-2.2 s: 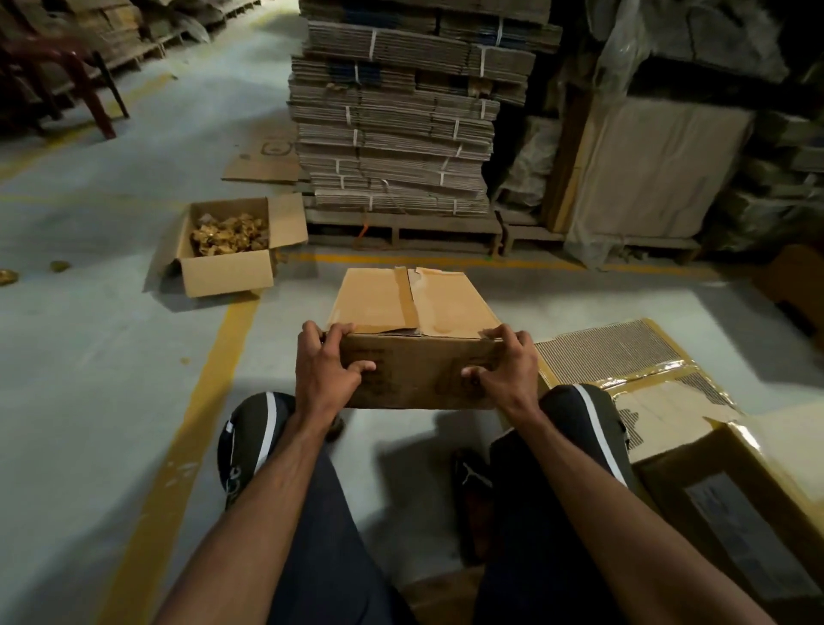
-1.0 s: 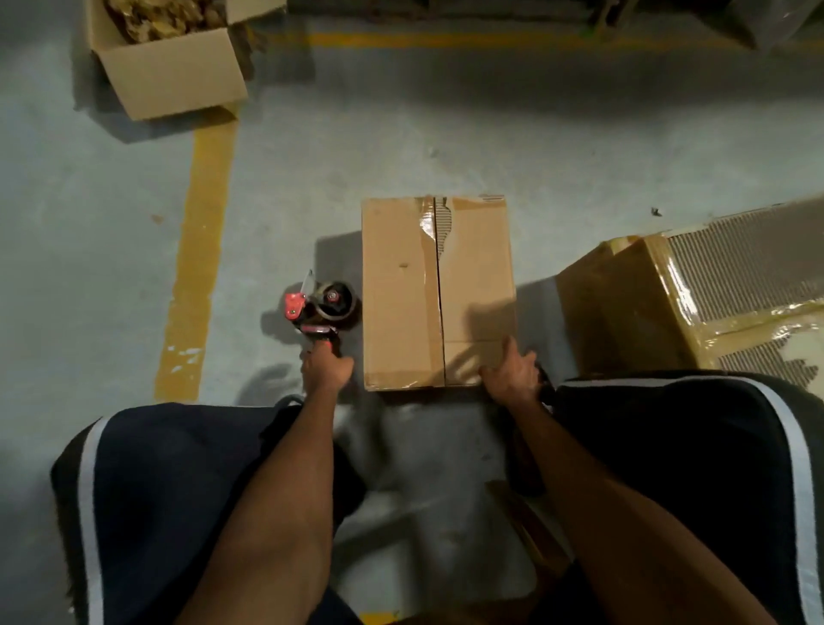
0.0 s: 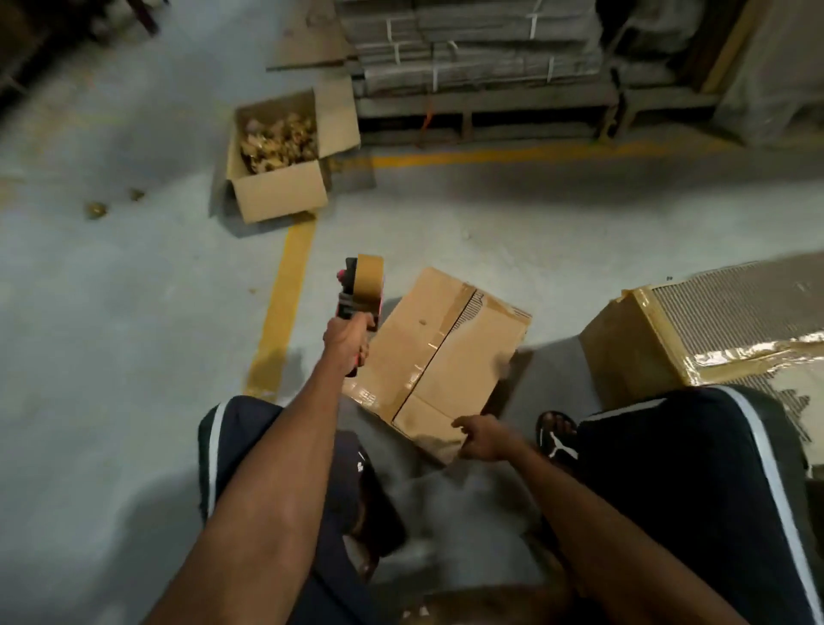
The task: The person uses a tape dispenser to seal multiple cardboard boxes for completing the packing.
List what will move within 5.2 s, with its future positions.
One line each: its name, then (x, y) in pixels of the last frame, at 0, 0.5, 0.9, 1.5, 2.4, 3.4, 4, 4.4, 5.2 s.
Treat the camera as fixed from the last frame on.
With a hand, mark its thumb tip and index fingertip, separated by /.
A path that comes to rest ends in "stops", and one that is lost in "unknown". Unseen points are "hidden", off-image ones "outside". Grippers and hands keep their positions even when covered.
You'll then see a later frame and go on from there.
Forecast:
small brown cardboard box: (440, 361) (432, 369) (432, 369) (432, 369) (432, 369) (432, 369) (432, 369) (440, 375) (439, 397)
red tape dispenser with brown tape: (359, 299) (389, 230) (386, 248) (385, 241) (381, 246) (408, 232) (385, 215) (351, 223) (394, 251)
left hand: (371, 327)/(370, 334) (413, 274)/(410, 281) (412, 265)/(411, 279) (411, 266)/(409, 280) (410, 263)/(405, 274) (433, 294)/(424, 291) (420, 273)/(410, 272) (394, 276)/(384, 273) (419, 306)/(410, 303)
right hand: (458, 458)/(457, 428) (490, 296)/(492, 284) (446, 234)/(452, 209) (423, 237)/(438, 201) (457, 228)/(461, 208) (474, 241)/(457, 267) (464, 307)/(478, 319) (477, 338)/(482, 294) (484, 334)/(487, 353)

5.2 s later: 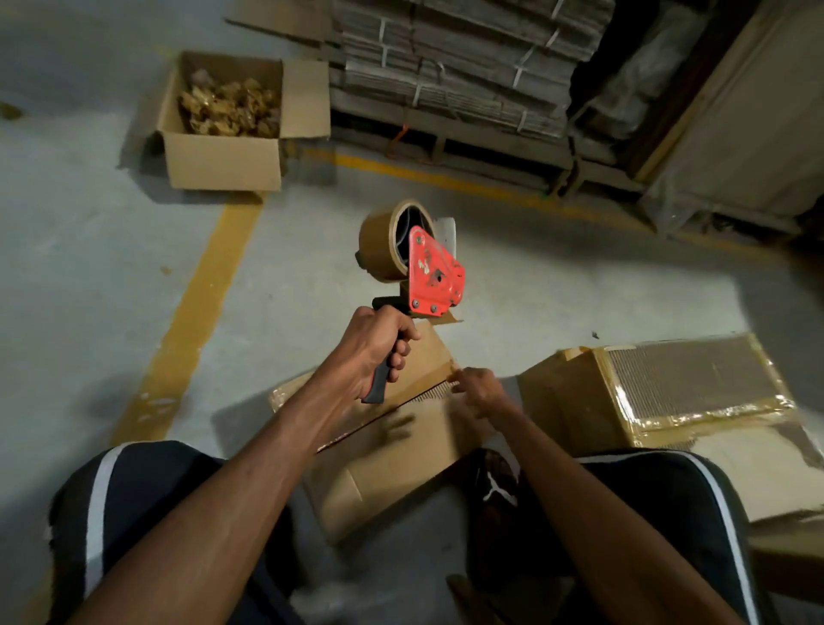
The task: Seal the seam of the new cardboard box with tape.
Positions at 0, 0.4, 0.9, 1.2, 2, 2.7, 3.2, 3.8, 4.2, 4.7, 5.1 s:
red tape dispenser with brown tape: (412, 277) (453, 301) (470, 343) (428, 352) (426, 380) (426, 382) (429, 381) (410, 392) (372, 414) (357, 424) (364, 421)
left hand: (414, 338)/(407, 334) (438, 368)/(438, 365) (436, 389)/(439, 400) (400, 391)/(402, 395) (405, 408)/(404, 405) (405, 409)/(406, 407) (406, 408)/(403, 403) (386, 424)/(377, 415) (345, 445)/(339, 440) (326, 458)/(319, 457) (330, 454)/(320, 448)
right hand: (454, 370)/(453, 389) (481, 342)/(463, 372) (515, 361)/(500, 368) (480, 346)/(482, 356) (470, 371)/(469, 371) (462, 377)/(462, 375) (462, 381)/(460, 385) (454, 367)/(459, 381) (453, 364)/(456, 378) (452, 366)/(457, 381) (447, 374)/(473, 368)

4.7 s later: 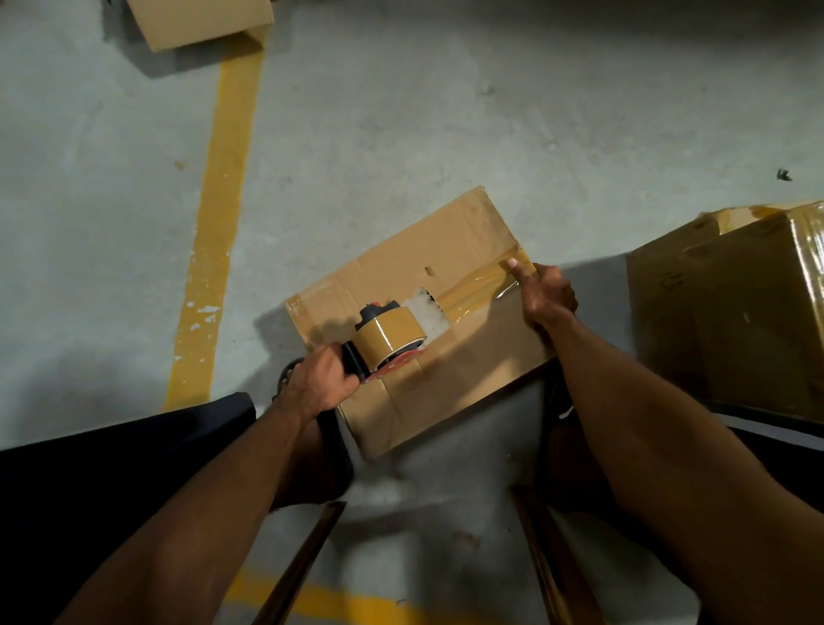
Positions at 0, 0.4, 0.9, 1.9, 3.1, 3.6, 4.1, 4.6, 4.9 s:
small brown cardboard box: (425, 320) (425, 320) (429, 324) (458, 290) stops
red tape dispenser with brown tape: (388, 338) (395, 335) (394, 334) (447, 306) (394, 366) (395, 368) (381, 387) (378, 393) (383, 404)
left hand: (352, 378)/(344, 377) (355, 375)/(342, 369) (351, 384)/(344, 376) (414, 357)/(406, 352) (363, 430)/(355, 428) (364, 429)/(361, 441) (343, 449)/(335, 460) (343, 452)/(335, 460) (350, 454)/(338, 444)
right hand: (513, 256)/(524, 275) (506, 268)/(547, 256) (418, 395)/(442, 337) (416, 423)/(474, 326) (423, 426)/(485, 338) (422, 438)/(464, 351) (422, 437)/(464, 350) (424, 438)/(467, 350) (389, 367)/(416, 353)

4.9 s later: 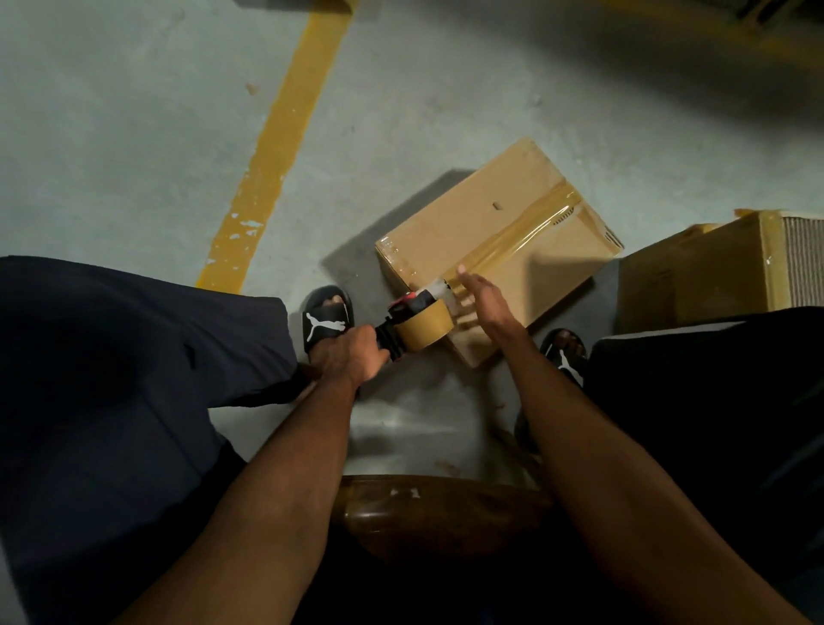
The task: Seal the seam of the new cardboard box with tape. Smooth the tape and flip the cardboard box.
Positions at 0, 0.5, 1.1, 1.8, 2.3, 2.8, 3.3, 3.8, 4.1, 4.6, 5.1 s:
small brown cardboard box: (498, 247) (498, 247) (498, 247) (498, 247) (498, 247) (495, 249) (479, 248) (478, 249) (479, 265) stops
red tape dispenser with brown tape: (418, 322) (415, 320) (415, 325) (401, 333) (342, 282) (358, 302) (350, 291) stops
left hand: (388, 352)/(375, 346) (399, 352)/(377, 342) (389, 355)/(373, 342) (364, 337)/(357, 341) (361, 310)/(345, 313) (391, 312)/(381, 313) (405, 292)/(397, 297) (407, 295)/(398, 307) (393, 291)/(386, 299) (404, 290)/(408, 276) (423, 283)/(414, 270)
right hand: (444, 281)/(456, 284) (400, 339)/(445, 300) (400, 346)/(443, 312) (406, 352)/(444, 316) (434, 341)/(447, 316) (432, 339)/(474, 312) (414, 336)/(426, 322) (437, 341)/(439, 314) (429, 347)/(427, 323) (438, 299)/(441, 280) (438, 284)/(438, 274)

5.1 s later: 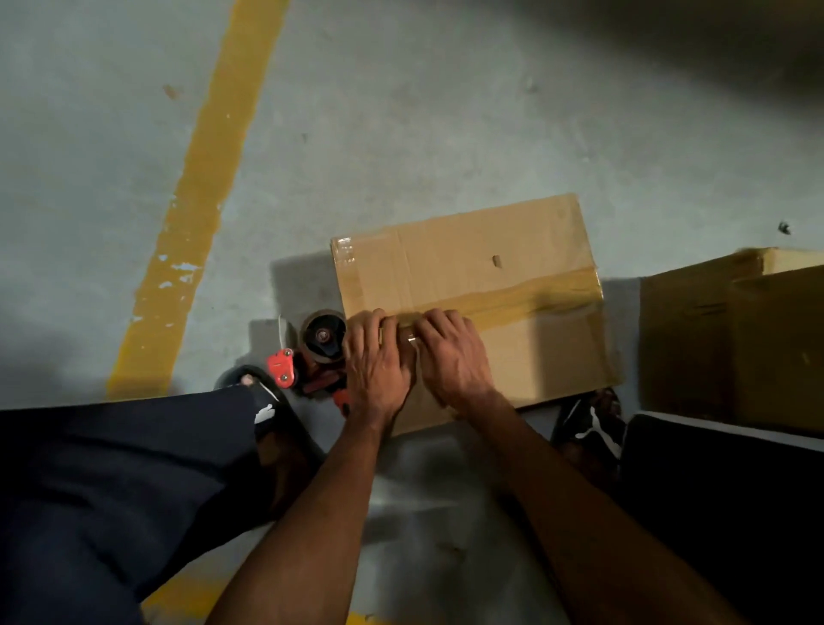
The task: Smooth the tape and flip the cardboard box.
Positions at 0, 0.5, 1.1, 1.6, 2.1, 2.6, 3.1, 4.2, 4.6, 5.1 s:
left hand: (403, 343)/(391, 325) (411, 350)/(395, 323) (412, 338)/(393, 322) (414, 341)/(392, 322) (414, 341)/(396, 318) (414, 341)/(399, 314) (416, 342)/(401, 314) stops
right hand: (423, 342)/(422, 329) (436, 339)/(454, 323) (453, 331)/(459, 328) (477, 326)/(479, 327) (512, 316)/(512, 315) (486, 315)/(484, 311) (470, 328)/(468, 317) (547, 303)/(544, 301) (574, 297)/(573, 297) (583, 300)/(584, 294)

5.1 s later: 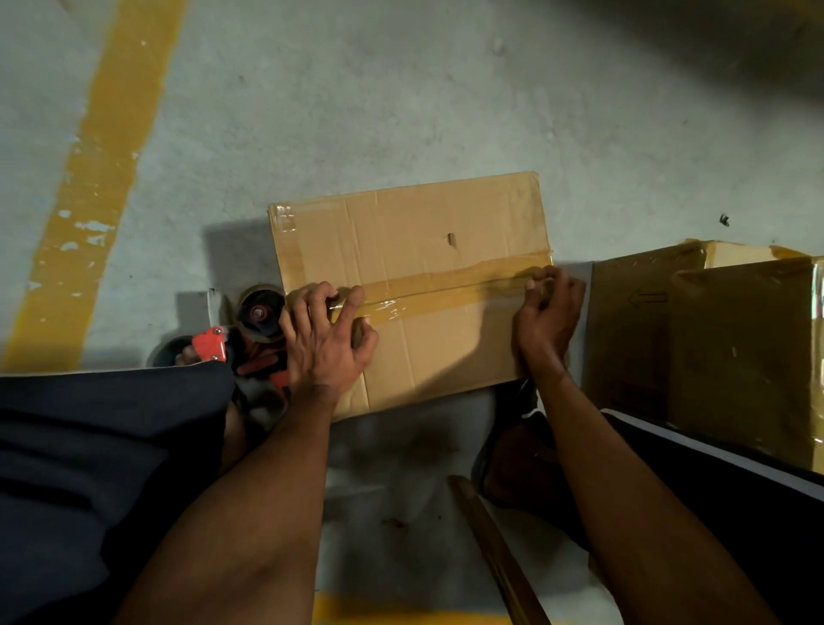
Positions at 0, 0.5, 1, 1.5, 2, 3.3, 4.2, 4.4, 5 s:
small brown cardboard box: (417, 291) (427, 299) (465, 273) (428, 310) (418, 330) (405, 356) (408, 349) stops
red tape dispenser with brown tape: (246, 334) (246, 334) (246, 334) (246, 334) (246, 334) (249, 334) (237, 325) (236, 288) outside
left hand: (362, 325)/(352, 293) (351, 347)/(323, 303) (366, 305)/(291, 244) (383, 364)/(334, 304) (360, 377)/(327, 327) (269, 381)/(275, 376) (255, 366)/(238, 378) (265, 362)/(261, 365) (748, 46)/(635, 78)
right hand: (535, 286)/(537, 280) (523, 319)/(545, 290) (535, 344)/(555, 333) (453, 423)/(467, 421) (481, 390)/(496, 370) (406, 436)/(414, 368) (375, 431)/(372, 363) (372, 433)/(377, 360) (705, 157)/(701, 129)

